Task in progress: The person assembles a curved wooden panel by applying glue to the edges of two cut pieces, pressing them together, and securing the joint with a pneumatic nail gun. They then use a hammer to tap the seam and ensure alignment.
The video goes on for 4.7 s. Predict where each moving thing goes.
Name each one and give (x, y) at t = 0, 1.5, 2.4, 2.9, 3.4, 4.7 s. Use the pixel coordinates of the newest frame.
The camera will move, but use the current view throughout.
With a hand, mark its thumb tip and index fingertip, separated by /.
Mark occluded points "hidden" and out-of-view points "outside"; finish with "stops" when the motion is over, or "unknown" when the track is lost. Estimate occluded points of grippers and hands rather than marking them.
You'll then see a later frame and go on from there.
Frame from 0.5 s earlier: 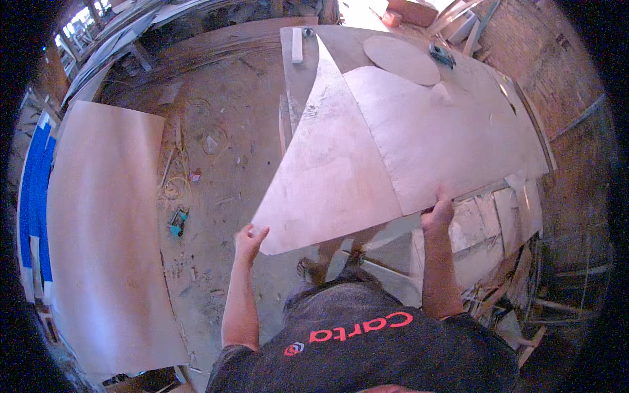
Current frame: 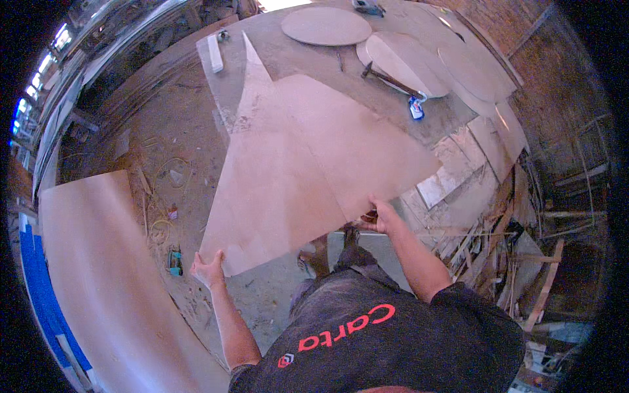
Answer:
joined plywood panel: (305, 167) (317, 170) stops
dark-handled hammer: (391, 82) (379, 71) (363, 183) (353, 176) (348, 158) (329, 141)
left hand: (222, 253)/(197, 252) (299, 172)/(276, 165) stops
right hand: (369, 195)/(365, 202) (392, 86)/(394, 82) (380, 186)/(366, 176) (370, 180)/(355, 171) (364, 164)/(350, 152) (348, 149)/(334, 139)

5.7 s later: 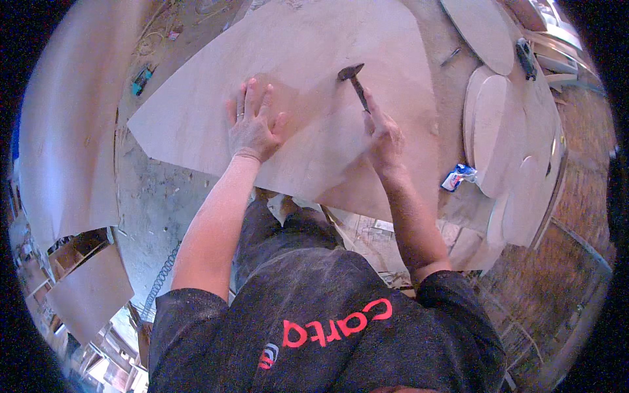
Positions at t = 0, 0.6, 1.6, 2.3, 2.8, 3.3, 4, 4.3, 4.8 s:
dark-handled hammer: (361, 92) (376, 55) (379, 38) (391, 29) (390, 22) (457, 120) (456, 126) stops
thin dark pen: (451, 56) (451, 56) (451, 56) (451, 56) (451, 56) (451, 56) (451, 56) (455, 57) (476, 69)
right hand: (371, 117)/(369, 92) (380, 71)/(384, 48) (385, 57)/(386, 37) (393, 42)/(398, 24) (396, 32)/(398, 15) (457, 123)/(467, 112) (422, 170)/(427, 171) (448, 68)/(457, 70) (464, 59)/(461, 67)

